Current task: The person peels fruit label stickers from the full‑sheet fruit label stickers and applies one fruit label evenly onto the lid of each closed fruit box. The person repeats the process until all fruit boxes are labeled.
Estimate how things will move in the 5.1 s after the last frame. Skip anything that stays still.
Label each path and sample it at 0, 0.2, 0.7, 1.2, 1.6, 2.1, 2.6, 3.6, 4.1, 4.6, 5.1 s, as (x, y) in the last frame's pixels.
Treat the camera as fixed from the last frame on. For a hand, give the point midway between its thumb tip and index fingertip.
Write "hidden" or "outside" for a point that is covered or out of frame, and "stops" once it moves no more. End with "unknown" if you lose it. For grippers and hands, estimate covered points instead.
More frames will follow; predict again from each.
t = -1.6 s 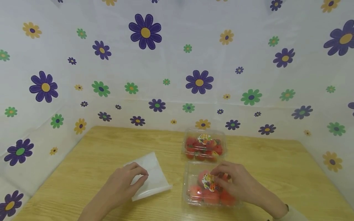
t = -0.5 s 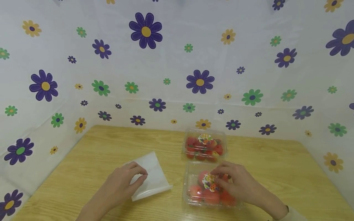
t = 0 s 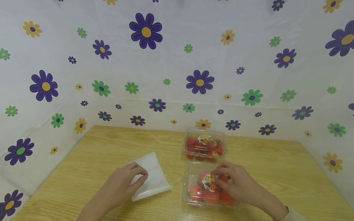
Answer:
round colorful fruit label sticker: (210, 182) (210, 182) (211, 182) (210, 183) (211, 182) (212, 181) (211, 183) (211, 182) (211, 181) (211, 183) (218, 183)
right hand: (205, 174) (204, 174) (204, 174) (203, 177) (202, 177) (201, 179) (199, 187) (198, 184) (196, 185) (197, 184) (204, 182)

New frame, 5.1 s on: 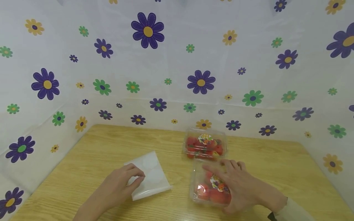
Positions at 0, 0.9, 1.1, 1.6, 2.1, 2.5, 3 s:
round colorful fruit label sticker: (218, 183) (250, 182) (256, 180) (264, 175) (265, 173) (266, 171) (267, 163)
clear plastic box of tomatoes: (218, 184) (249, 183) (254, 181) (262, 176) (263, 174) (264, 173) (265, 166)
right hand: (204, 182) (232, 181) (237, 179) (245, 174) (248, 174) (248, 172) (250, 165)

